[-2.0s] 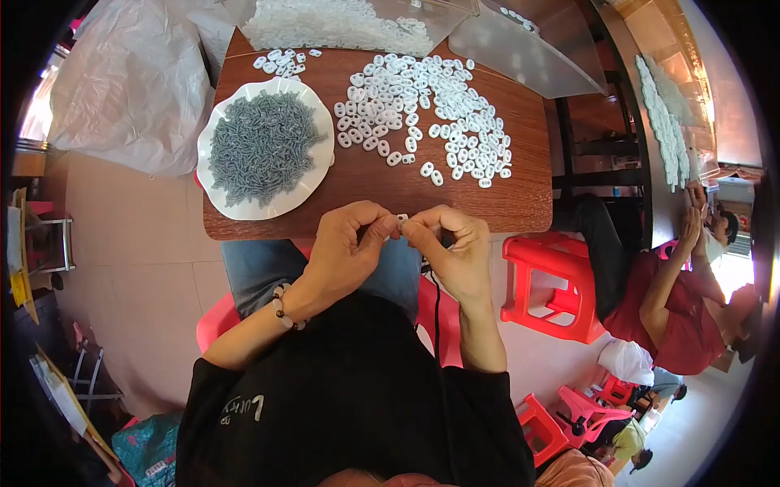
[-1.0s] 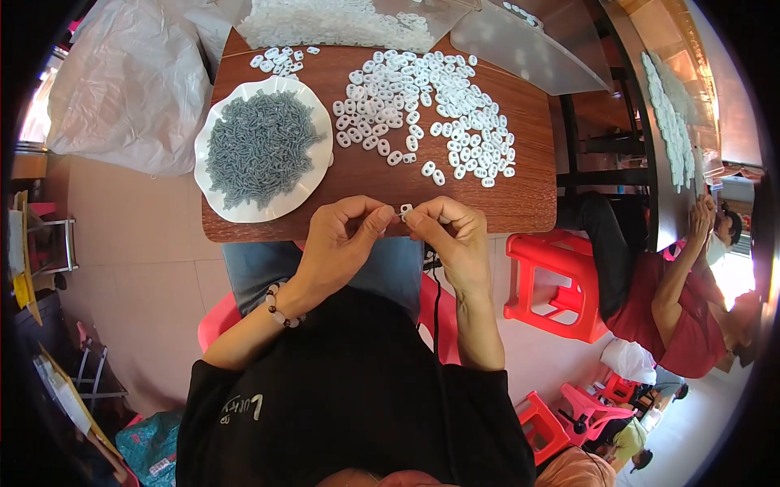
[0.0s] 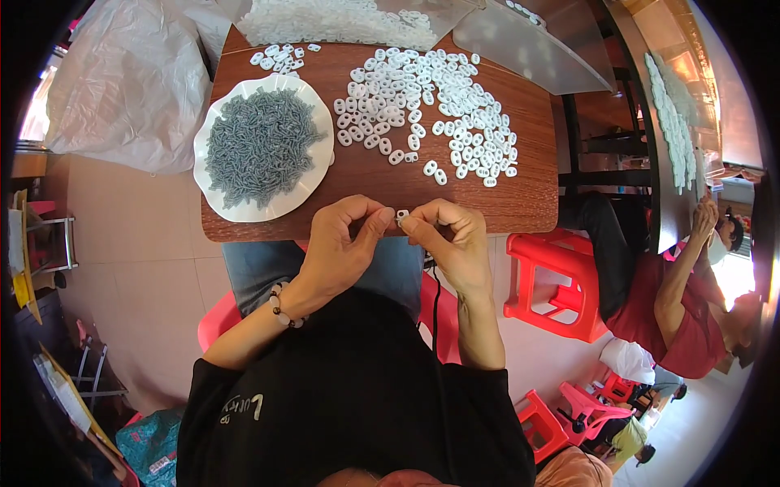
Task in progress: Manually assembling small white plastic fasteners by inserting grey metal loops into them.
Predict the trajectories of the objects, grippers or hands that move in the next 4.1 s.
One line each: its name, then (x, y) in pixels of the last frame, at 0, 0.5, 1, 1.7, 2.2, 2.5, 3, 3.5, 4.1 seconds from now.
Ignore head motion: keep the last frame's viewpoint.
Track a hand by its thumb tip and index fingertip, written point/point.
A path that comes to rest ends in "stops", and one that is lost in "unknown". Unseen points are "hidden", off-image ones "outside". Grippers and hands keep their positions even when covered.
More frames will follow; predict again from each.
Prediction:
white plastic fastener insert: (402, 217) (406, 211) (418, 210) (435, 216) (422, 227) (439, 230) (426, 242) (421, 237) (418, 237)
white oval two-hole fastener shell: hidden hidden (369, 247) (408, 232) (414, 229) (408, 232) (400, 234) stops
small grey metal spring: (398, 214) (398, 214) (407, 209) (415, 221) (421, 230) (425, 236) (413, 241) (409, 239) (407, 239)
left hand: (391, 213)/(388, 223) (387, 210)/(391, 221) (372, 221)/(396, 225) (408, 226)/(409, 195) (406, 233)/(419, 228) (399, 228)/(416, 222) (390, 230)/(409, 225) stops
right hand: (408, 222)/(409, 226) (410, 218)/(409, 223) (424, 214)/(418, 219) (442, 224)/(433, 222) (428, 236)/(421, 235) (444, 242)/(436, 241) (427, 248)/(426, 255) (422, 245)/(423, 250) (420, 245)/(419, 250)

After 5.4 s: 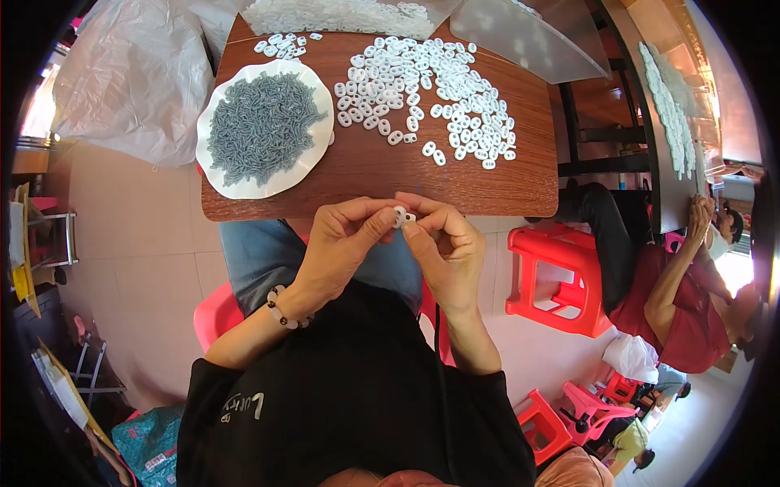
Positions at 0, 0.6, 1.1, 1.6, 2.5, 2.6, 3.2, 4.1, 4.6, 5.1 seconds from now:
white plastic fastener insert: (409, 219) (413, 244) (434, 238) (440, 238) (436, 243) (435, 243) (430, 248) (424, 250) (429, 252) (431, 216)
white oval two-hole fastener shell: (399, 217) (410, 238) (433, 230) (438, 231) (434, 235) (434, 236) (430, 244) (423, 245) (429, 248) (431, 212)
left hand: (389, 214)/(402, 206) (404, 231)/(410, 241) (430, 220)/(434, 233) (433, 221)/(433, 245) (427, 236)/(426, 255) (427, 236)/(428, 254) (422, 243)/(424, 257) (414, 243)/(418, 262) (415, 242)/(424, 260) (419, 205)/(423, 235)
right hand: (410, 227)/(414, 233) (405, 252)/(411, 219) (423, 256)/(427, 208) (426, 253)/(434, 210) (417, 259)/(425, 215) (416, 258)/(424, 216) (408, 257)/(413, 224) (404, 262)/(407, 219) (413, 259)/(412, 228) (427, 221)/(419, 190)

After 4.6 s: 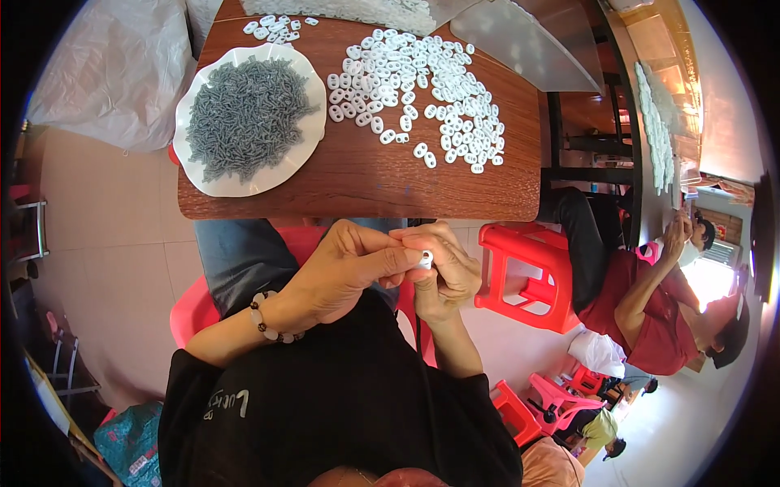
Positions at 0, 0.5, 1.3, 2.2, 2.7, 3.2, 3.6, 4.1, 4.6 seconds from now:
white plastic fastener insert: (425, 262) (425, 224) (417, 223) (467, 169) hidden hidden hidden hidden hidden
white oval two-hole fastener shell: (425, 258) (425, 219) (416, 218) (468, 165) hidden hidden hidden hidden hidden
white plastic fastener insert: (402, 138) (402, 138) (402, 138) (402, 138) (402, 138) (403, 136) (406, 133) (386, 197) (372, 209)
left hand: (412, 252)/(419, 269) (416, 213)/(416, 243) (401, 210)/(398, 242) (394, 230)/(407, 241) (346, 251)/(359, 263) (356, 256)/(365, 266) (342, 235)/(355, 244) (351, 211)/(357, 212) (368, 217)/(365, 212)
right hand: (411, 270)/(406, 236) (421, 229)/(412, 195) (409, 242)/(424, 189) (463, 178)/(468, 154) (573, 17)/(580, 21) (413, 139)/(409, 127) (409, 135)/(414, 126) (398, 195)/(389, 183) (382, 213)/(377, 199)

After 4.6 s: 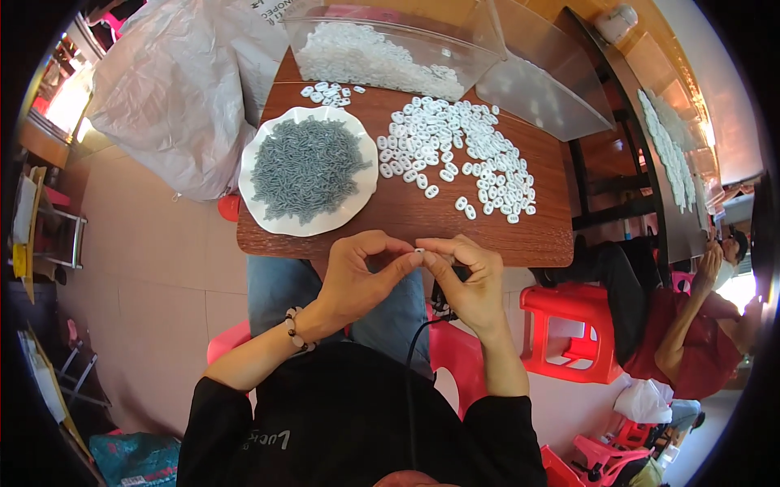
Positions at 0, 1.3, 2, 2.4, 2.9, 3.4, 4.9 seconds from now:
white plastic fastener insert: (419, 251) (432, 246) (430, 245) (389, 206) hidden hidden hidden
left hand: (415, 260)/(412, 257) (305, 197)/(300, 186) (307, 160)/(306, 166) (311, 154)/(311, 154) (312, 171)/(313, 168) (316, 176)/(313, 171) (282, 153)/(292, 180)
right hand: (428, 256)/(423, 243) (437, 248)/(435, 246) (433, 244)/(432, 242) (397, 204)/(387, 195) (334, 177)/(328, 180) (329, 174)/(326, 172) (338, 167)/(341, 163)

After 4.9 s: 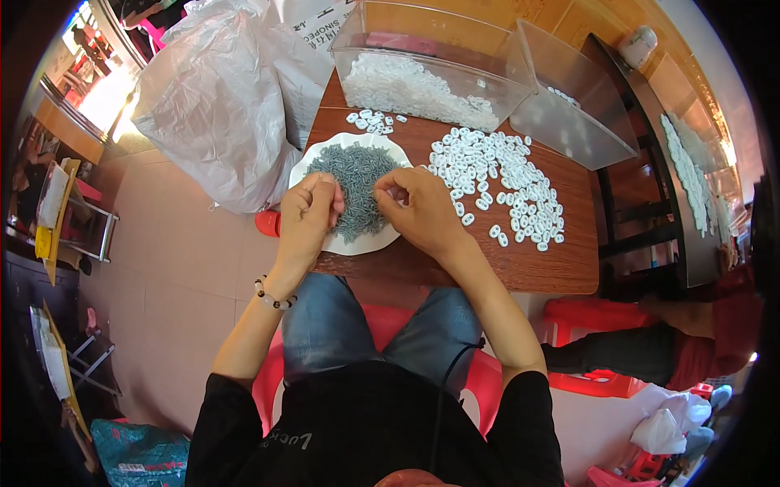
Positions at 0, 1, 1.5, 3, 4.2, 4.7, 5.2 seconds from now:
left hand: (331, 177)/(339, 202) (427, 272)/(433, 287) (425, 277)/(433, 285) (444, 293)/(447, 297) stops
right hand: (382, 193)/(384, 189) (443, 275)/(445, 274) (437, 281)/(438, 278) (469, 295)/(464, 298) (457, 297)/(459, 299) stops

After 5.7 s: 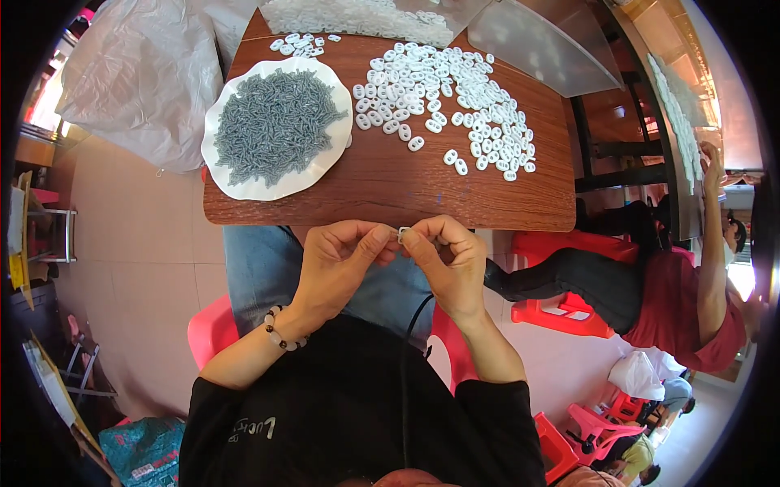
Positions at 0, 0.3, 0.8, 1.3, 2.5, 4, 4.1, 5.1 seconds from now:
white plastic fastener insert: (403, 234) (404, 233) (413, 236) (410, 244) (425, 239) (409, 241) (409, 241) (407, 235)
left hand: (386, 232)/(397, 234) (384, 233)/(395, 235) (387, 234)/(393, 242) (397, 221)/(404, 226) (395, 217)/(399, 228) (397, 237)/(395, 243) (397, 237)/(396, 241) (399, 230)/(401, 235)
right hand: (409, 237)/(408, 236) (410, 235)/(407, 236) (419, 238)/(421, 237) (416, 245)/(422, 243) (430, 243)/(430, 240) (415, 243)/(415, 241) (414, 242)/(414, 241) (412, 239)/(409, 237)

